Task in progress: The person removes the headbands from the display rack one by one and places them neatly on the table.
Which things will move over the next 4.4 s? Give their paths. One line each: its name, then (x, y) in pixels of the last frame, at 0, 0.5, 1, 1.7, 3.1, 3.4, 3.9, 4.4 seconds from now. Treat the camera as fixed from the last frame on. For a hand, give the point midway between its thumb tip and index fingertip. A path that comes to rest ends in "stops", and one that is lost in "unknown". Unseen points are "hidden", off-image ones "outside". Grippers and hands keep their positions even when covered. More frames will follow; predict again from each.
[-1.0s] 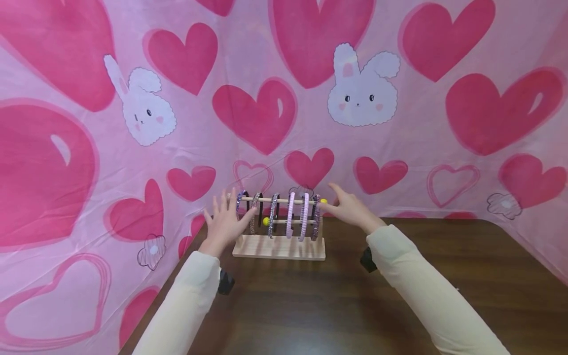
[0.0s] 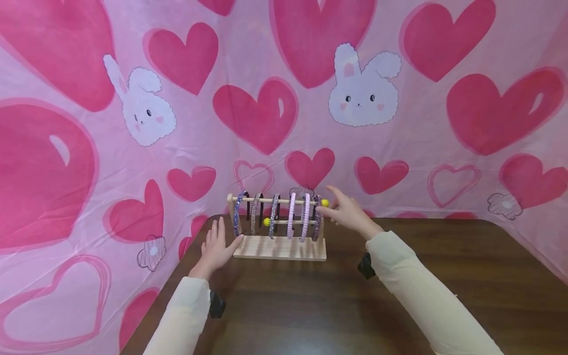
black headband with purple beads: (317, 219) (317, 219) (317, 219) (318, 219) (333, 193) (344, 189) (357, 198) (360, 212)
left hand: (229, 228) (228, 238) (230, 244) (235, 249) (236, 249) unknown
right hand: (322, 198) (320, 202) (318, 204) (318, 204) (339, 178) (356, 173) (371, 185) (371, 202)

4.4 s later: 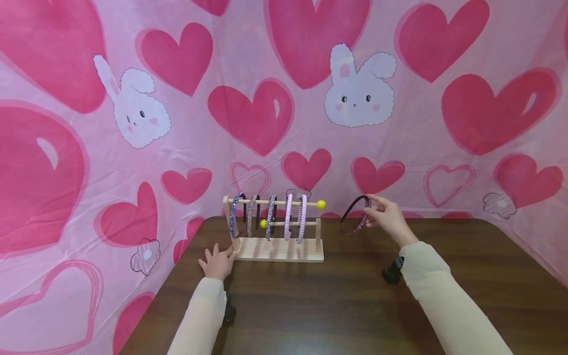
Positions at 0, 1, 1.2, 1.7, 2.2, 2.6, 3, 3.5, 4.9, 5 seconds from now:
black headband with purple beads: (357, 213) (356, 232) (356, 234) (355, 239) stops
right hand: (368, 202) (369, 226) (370, 234) (365, 249) (361, 254) (361, 253) (362, 236) (360, 205) (310, 191) (308, 194)

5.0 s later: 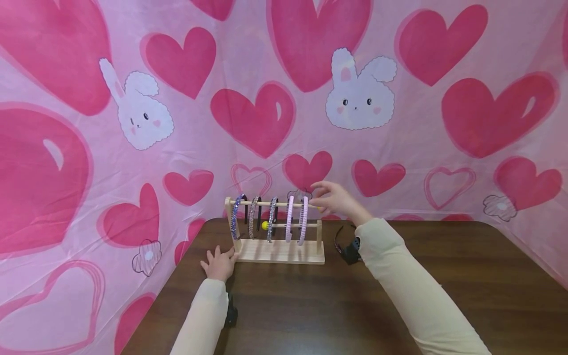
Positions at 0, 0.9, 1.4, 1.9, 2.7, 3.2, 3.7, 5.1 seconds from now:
light pink headband: (304, 220) (303, 220) (306, 219) (311, 215) (324, 204) (338, 200) (353, 200) (393, 223)
right hand: (310, 195) (298, 206) (301, 204) (307, 197) (323, 186) (342, 182) (363, 185) (410, 214)

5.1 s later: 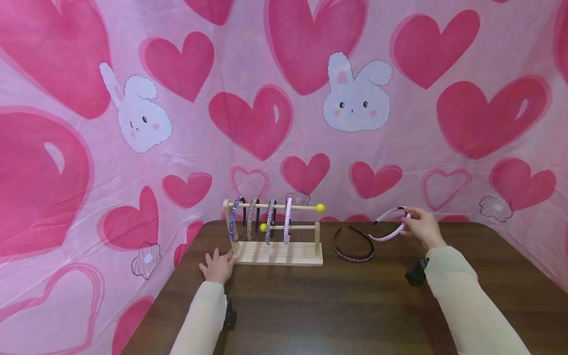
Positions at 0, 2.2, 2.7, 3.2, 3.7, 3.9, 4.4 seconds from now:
light pink headband: (390, 224) (402, 246) stops
right hand: (407, 215) (416, 259) (404, 240) (386, 209) (351, 191) (339, 189) (316, 191)

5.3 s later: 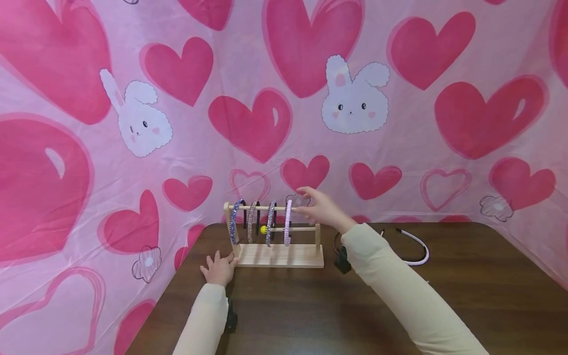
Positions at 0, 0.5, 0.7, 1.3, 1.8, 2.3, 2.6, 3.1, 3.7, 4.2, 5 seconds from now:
light pink headband: (288, 222) (288, 222) (288, 222) (288, 221) (294, 216) (305, 213) (310, 210) (324, 204) (351, 197) (376, 194) (412, 191)
right hand: (295, 201) (284, 208) (282, 210) (281, 213) (291, 202) (302, 198) (310, 194) (328, 187) (359, 181) (390, 179) (437, 186)

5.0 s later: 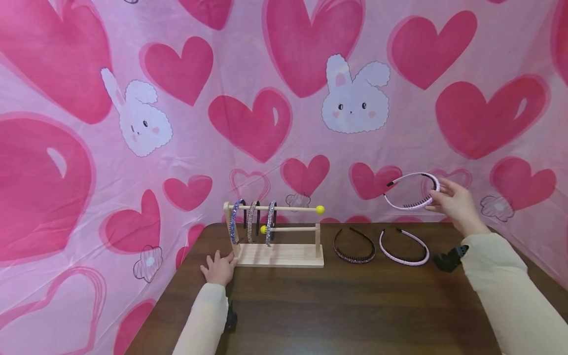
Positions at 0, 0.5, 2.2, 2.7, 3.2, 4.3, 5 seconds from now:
light pink headband: (413, 191) (437, 204) hidden hidden (456, 250) stops
right hand: (438, 185) (460, 201) unknown

